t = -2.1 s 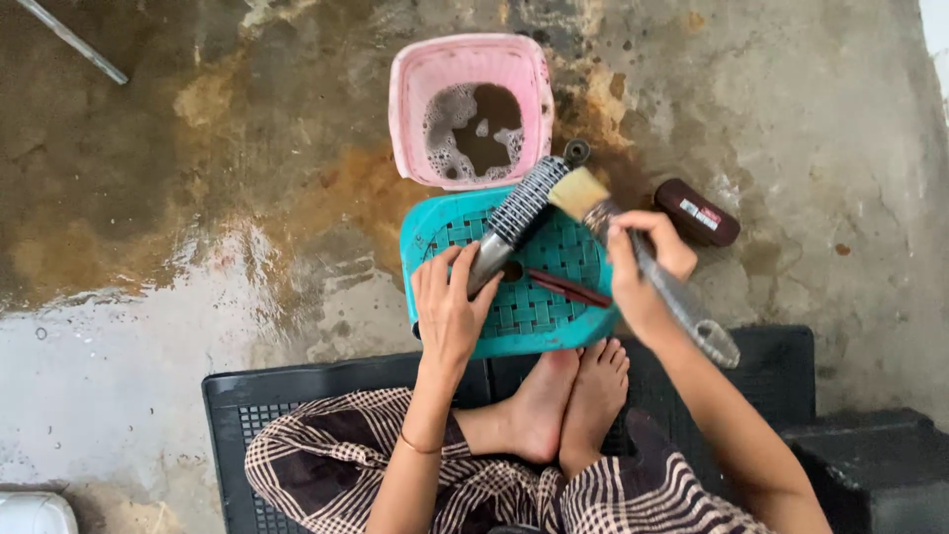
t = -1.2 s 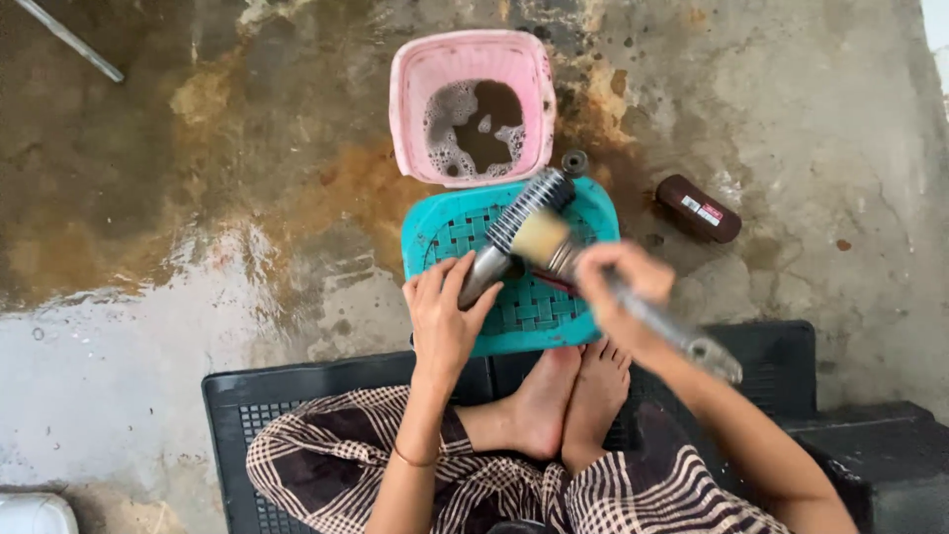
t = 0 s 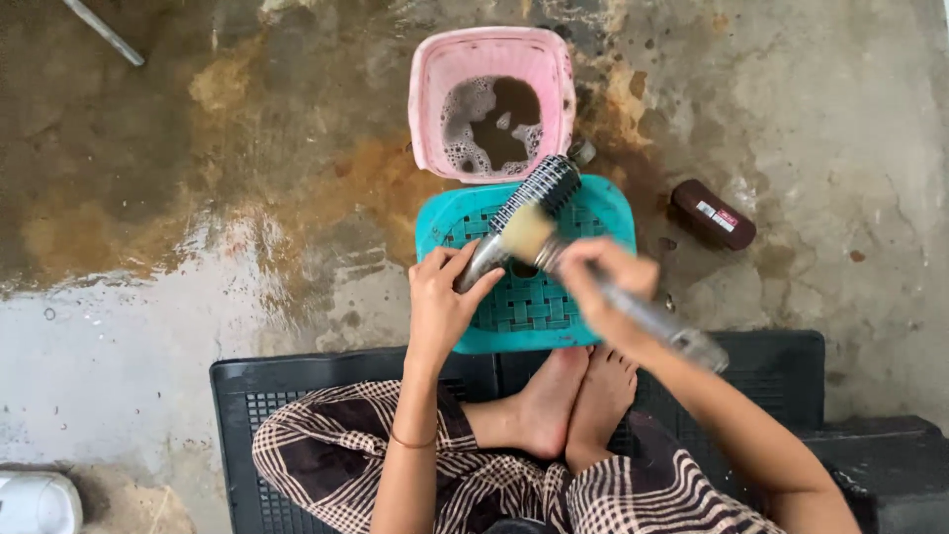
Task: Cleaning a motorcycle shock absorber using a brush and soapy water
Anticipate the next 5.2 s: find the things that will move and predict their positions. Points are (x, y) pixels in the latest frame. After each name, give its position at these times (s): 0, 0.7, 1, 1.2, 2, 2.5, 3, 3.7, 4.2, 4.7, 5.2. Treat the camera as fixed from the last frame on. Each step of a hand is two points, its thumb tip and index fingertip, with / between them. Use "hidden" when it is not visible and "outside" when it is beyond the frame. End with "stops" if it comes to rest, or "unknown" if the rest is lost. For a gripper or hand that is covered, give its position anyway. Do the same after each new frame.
paintbrush with grey handle: (608, 289) (603, 298) (623, 276) (639, 261) (703, 225) (664, 259) (595, 284) (583, 307) (621, 287) (631, 278) (577, 326)
left hand: (503, 274)/(479, 242) (502, 275)/(479, 243) (504, 275)/(481, 241) (500, 274)/(478, 243) (503, 262)/(475, 237) (507, 273)/(473, 239) (507, 271)/(477, 237) (502, 274)/(468, 224) (499, 280)/(475, 252) stops
right hand: (567, 257)/(564, 264) (562, 271)/(560, 277) (582, 242)/(579, 255) (609, 231)/(602, 235) (681, 185)/(702, 170) (625, 232)/(643, 208) (568, 264)/(571, 257) (552, 301)/(550, 288) (587, 272)/(589, 260) (597, 264)/(597, 256) (541, 316)/(542, 314)

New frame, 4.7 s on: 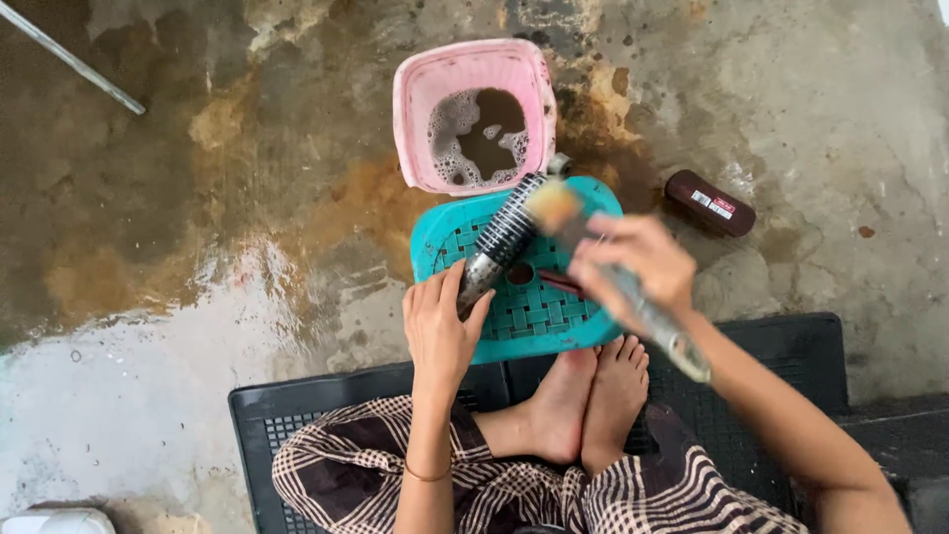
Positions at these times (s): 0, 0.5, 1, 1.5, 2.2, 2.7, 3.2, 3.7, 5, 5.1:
metal shock absorber with coil spring: (491, 255) (489, 254) (487, 253) (483, 247) (476, 243) (470, 240) (466, 241) (475, 245) (505, 258) (512, 261)
paintbrush with grey handle: (617, 277) (569, 330) (601, 282) (585, 297) (595, 249) (562, 307) (585, 240) (562, 309) (575, 326) (593, 287)
left hand: (490, 291)/(461, 263) (489, 291)/(463, 258) (490, 287)/(462, 256) (486, 284)/(457, 251) (490, 284)/(451, 250) (478, 275)/(445, 247) (474, 276)/(443, 247) (484, 278)/(451, 247) (503, 292)/(493, 276) (509, 295)/(501, 280)
right hand: (582, 266)/(582, 258) (532, 323)/(533, 320) (569, 267)/(574, 256) (552, 287)/(554, 284) (564, 239)/(567, 228) (532, 303)/(528, 297) (553, 232)/(556, 222) (534, 306)/(530, 303) (536, 310)/(532, 304) (559, 271)/(561, 263)

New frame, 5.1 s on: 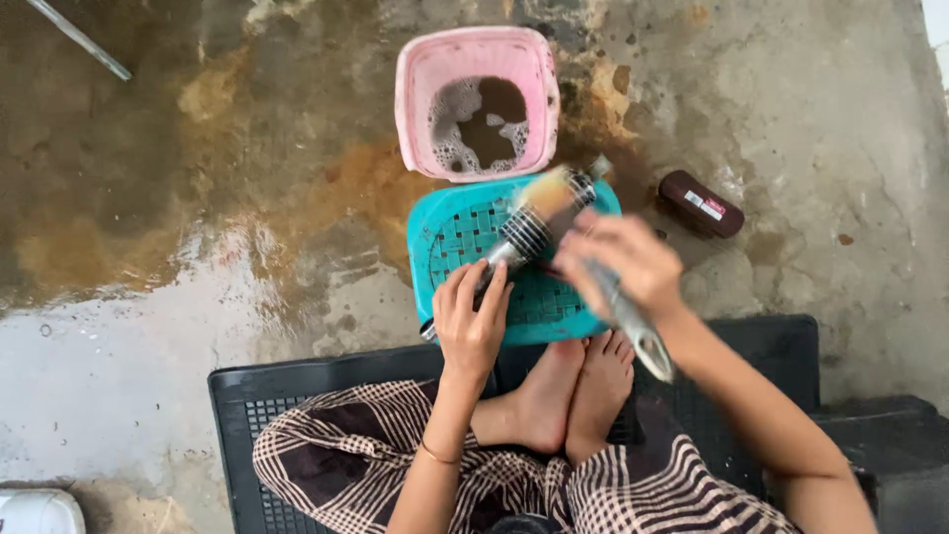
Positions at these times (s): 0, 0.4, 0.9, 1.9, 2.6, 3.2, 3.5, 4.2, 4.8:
paintbrush with grey handle: (598, 273) (620, 261) (585, 321) (590, 316) (603, 291) (610, 292) (602, 301) (625, 267) (609, 271)
left hand: (509, 281)/(503, 265) (511, 276)/(510, 266) (510, 278)/(512, 270) (507, 264)/(494, 251) (506, 263)/(491, 248) (505, 263)/(485, 239) (496, 262)/(483, 243) (510, 276)/(485, 246) (499, 272)/(467, 233)
right hand: (564, 256)/(566, 248) (590, 243)/(590, 223) (552, 301)/(546, 294) (560, 295)/(555, 295) (580, 273)/(579, 265) (605, 241)/(610, 225) (584, 279)/(578, 255) (589, 253)/(597, 252) (573, 250)/(582, 256)

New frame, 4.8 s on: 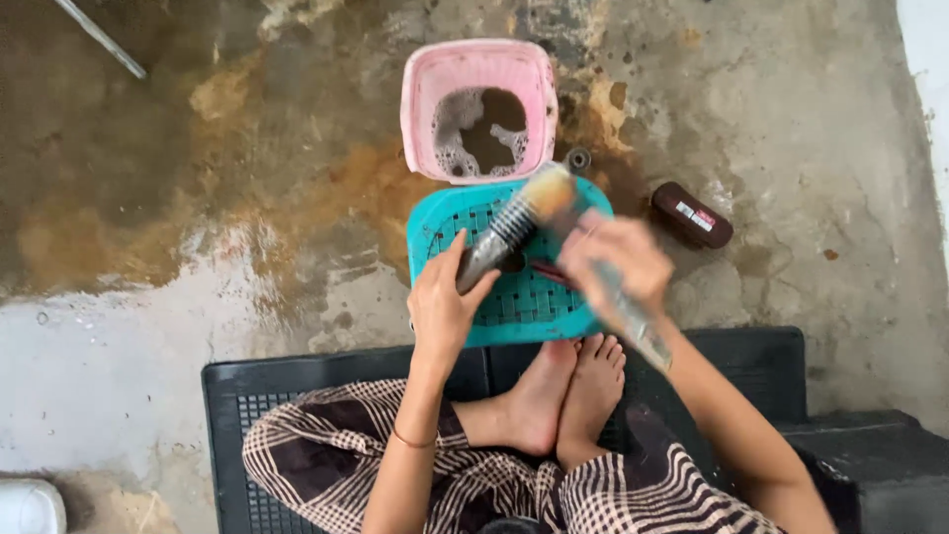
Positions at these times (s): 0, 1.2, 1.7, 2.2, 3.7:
metal shock absorber with coil spring: (497, 242) (485, 233) (485, 232) (481, 222) (467, 210)
paintbrush with grey handle: (598, 268) (576, 275) (566, 284) (590, 242) (580, 241)
left hand: (492, 272)/(462, 232) (485, 262)/(468, 227) (480, 261)/(466, 225) (475, 254)/(461, 215) (448, 229)/(446, 213)
right hand: (564, 248)/(572, 255) (542, 261)/(548, 253) (536, 270)/(533, 265) (564, 225)/(567, 216) (554, 230)/(556, 223)

